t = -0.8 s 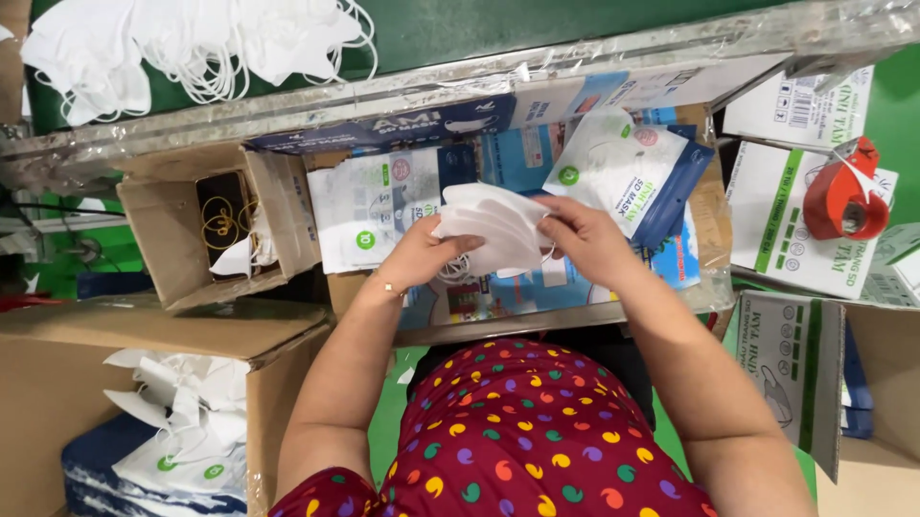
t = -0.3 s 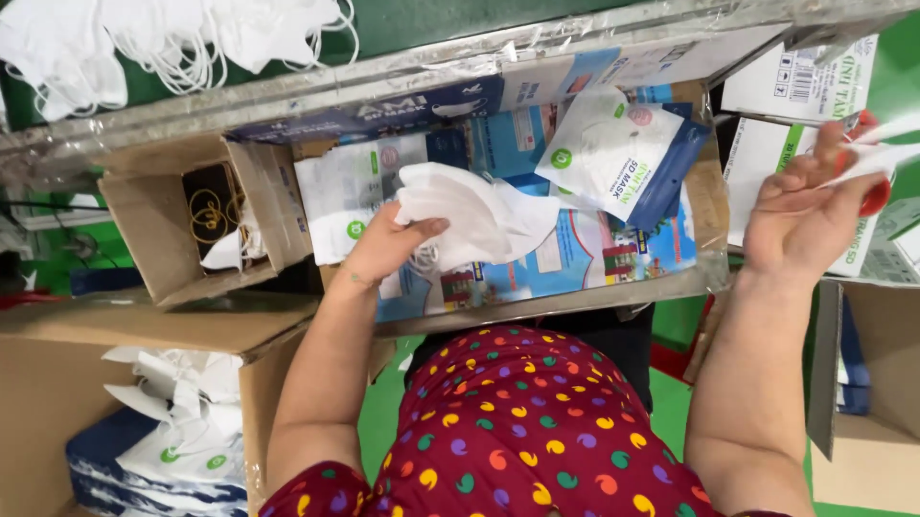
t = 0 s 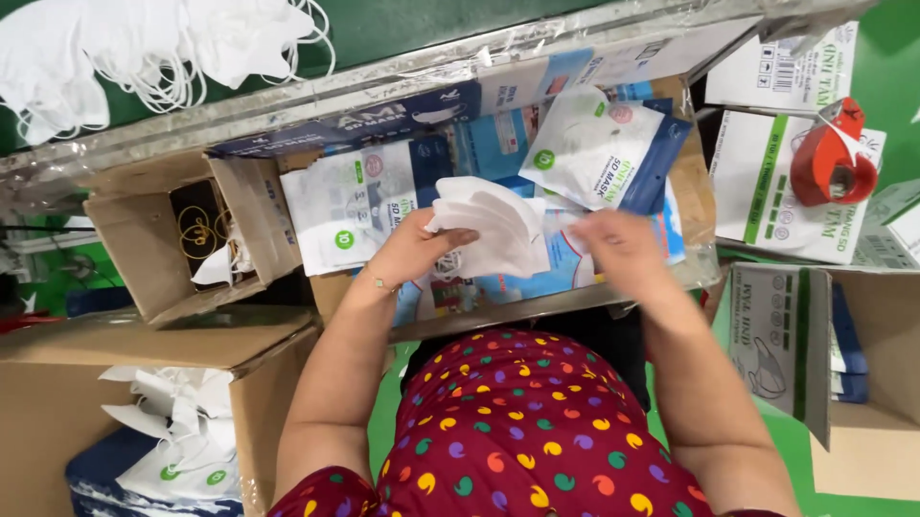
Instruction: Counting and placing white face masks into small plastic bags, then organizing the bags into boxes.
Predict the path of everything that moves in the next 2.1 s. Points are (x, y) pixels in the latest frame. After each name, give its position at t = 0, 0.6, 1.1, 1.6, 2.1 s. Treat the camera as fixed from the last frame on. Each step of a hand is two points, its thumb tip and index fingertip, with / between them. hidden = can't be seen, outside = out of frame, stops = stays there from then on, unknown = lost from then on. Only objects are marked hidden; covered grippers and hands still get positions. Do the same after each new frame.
stack of white face masks: (489, 227) (528, 244) (525, 244) (543, 267) (572, 229)
left hand: (466, 239)/(474, 224) (507, 240)/(518, 222) (507, 274)/(521, 202) (512, 251)/(542, 217) (461, 182)/(452, 164)
right hand: (590, 233)/(586, 231) (619, 231)/(648, 198) (519, 269)/(533, 220) (532, 264)/(533, 245) (588, 255)/(574, 236)

